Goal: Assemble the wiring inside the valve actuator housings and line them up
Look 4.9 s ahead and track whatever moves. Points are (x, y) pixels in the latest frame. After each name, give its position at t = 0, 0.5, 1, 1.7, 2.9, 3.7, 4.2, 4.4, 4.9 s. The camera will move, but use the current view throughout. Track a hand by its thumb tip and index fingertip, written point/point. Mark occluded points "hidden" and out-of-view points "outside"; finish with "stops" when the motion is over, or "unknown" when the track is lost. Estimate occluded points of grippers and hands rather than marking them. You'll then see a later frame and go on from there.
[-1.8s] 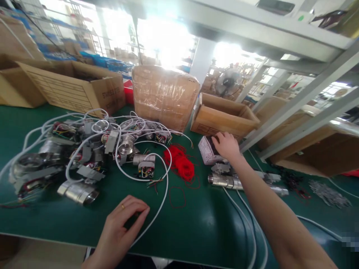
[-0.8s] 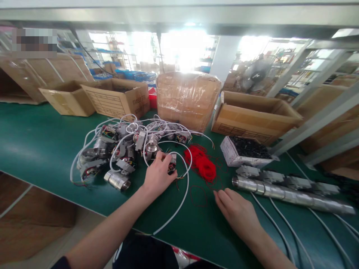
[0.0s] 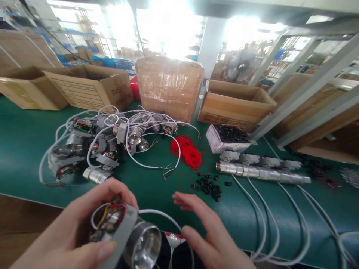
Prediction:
valve actuator with open gray housing and cable: (123, 235) (191, 220) (193, 221) (196, 219) (199, 214) (187, 218) (191, 220) (191, 219) (197, 215)
thin red gasket ring: (184, 183) (184, 183) (184, 183) (184, 183) (184, 183) (182, 181) (199, 185) (204, 187) (218, 219)
left hand: (131, 217)/(134, 196) (190, 241)/(194, 196) (182, 228)/(183, 221) (181, 237)/(197, 236) (207, 236)/(213, 225) (200, 243)/(190, 203) (195, 240)/(198, 203) (195, 236)/(198, 207) (202, 210)/(195, 202)
right hand: (178, 230)/(174, 194) (185, 235)/(191, 200) (187, 236)/(195, 205) (190, 233)/(196, 204) (199, 234)/(195, 202) (185, 194)/(184, 200) (205, 178)/(203, 181) (212, 188)/(214, 189) (225, 212)/(231, 222)

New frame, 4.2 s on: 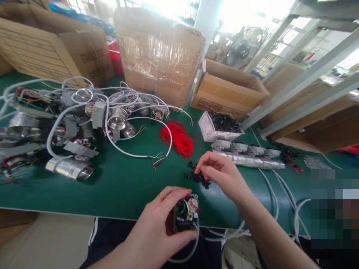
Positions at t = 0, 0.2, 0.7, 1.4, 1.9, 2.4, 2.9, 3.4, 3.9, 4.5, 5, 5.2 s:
valve actuator with open gray housing and cable: (186, 213) (186, 213) (191, 206) (190, 215) (185, 214) (187, 218) stops
thin red gasket ring: (194, 176) (201, 180) (216, 212) (198, 215) (189, 213) (188, 217) stops
left hand: (189, 231)/(193, 196) (189, 228)/(194, 200) (197, 201)/(189, 194) (184, 203)/(192, 194) (188, 212)/(189, 195) (181, 201)/(192, 200) (180, 204)/(192, 200) (179, 202)/(192, 200) (178, 225)/(191, 193) (177, 206)/(191, 195) (180, 200)/(191, 202) (180, 198)/(190, 203)
right hand: (200, 169)/(199, 172) (210, 180)/(211, 180) (225, 206)/(229, 215) (229, 241)/(236, 266) (196, 201)/(195, 211) (192, 194)/(192, 203) (189, 195)/(191, 202) (189, 196)/(192, 204) (187, 195)/(185, 201) (187, 196)/(186, 202) stops

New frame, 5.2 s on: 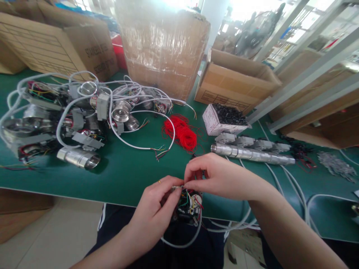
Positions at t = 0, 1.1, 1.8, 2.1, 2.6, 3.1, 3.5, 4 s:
valve actuator with open gray housing and cable: (188, 205) (188, 206) (188, 206) (189, 204) (189, 201) (189, 202) (189, 200) (189, 197)
left hand: (180, 187)/(191, 192) (181, 187)/(191, 192) (183, 186)/(189, 192) (184, 187)/(192, 190) (179, 206)/(190, 181) (179, 213)/(188, 181) (179, 212)/(188, 182) (186, 214)/(193, 180)
right hand: (187, 188)/(188, 192) (189, 186)/(190, 192) (193, 189)/(195, 193) (199, 193)/(200, 194) (195, 210)/(195, 194) (189, 219)/(191, 198) (181, 222)/(188, 198) (185, 218)/(188, 199)

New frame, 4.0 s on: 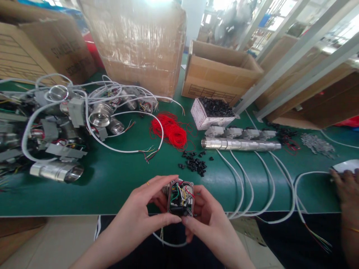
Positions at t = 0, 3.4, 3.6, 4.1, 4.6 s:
valve actuator with open gray housing and cable: (180, 198) (194, 201) (201, 204) (207, 203) (210, 202)
small black plastic clip: hidden (232, 196) (222, 210) (221, 205) (221, 204)
left hand: (178, 216)/(182, 180) (192, 204)/(199, 184) (192, 207)/(207, 188) (197, 206)/(212, 189) (198, 207)/(212, 187)
right hand: (176, 221)/(180, 200) (229, 198)/(230, 198) (227, 211)/(229, 212) (228, 211)/(224, 211) (226, 207)/(222, 209)

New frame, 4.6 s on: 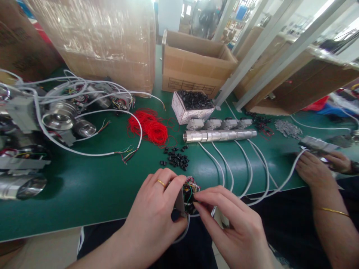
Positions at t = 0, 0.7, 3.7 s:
left hand: (176, 204)/(188, 182) (173, 203)/(189, 184) (16, 105)/(14, 96)

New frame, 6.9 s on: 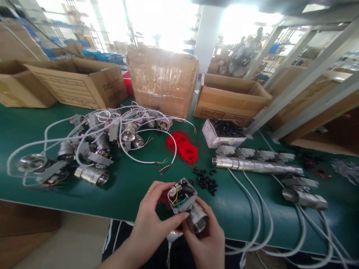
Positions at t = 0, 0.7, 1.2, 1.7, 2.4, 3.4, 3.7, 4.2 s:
valve actuator with open gray housing and cable: (186, 203) (189, 209) (187, 209) (184, 211) (183, 215) (184, 221) (189, 223) (187, 216)
left hand: (184, 216)/(179, 189) (183, 221)/(190, 188) (181, 217)/(185, 182) (175, 218)/(179, 213) (166, 235)/(192, 220) (189, 220)/(188, 209) (197, 215)/(200, 221) (192, 244)/(197, 223)
right hand: (185, 217)/(191, 198) (194, 214)/(192, 192) (182, 218)/(196, 188) (180, 220)/(185, 199) (183, 221)/(184, 201) (183, 221)/(182, 203) (186, 219)/(183, 210) (188, 215)/(184, 203)

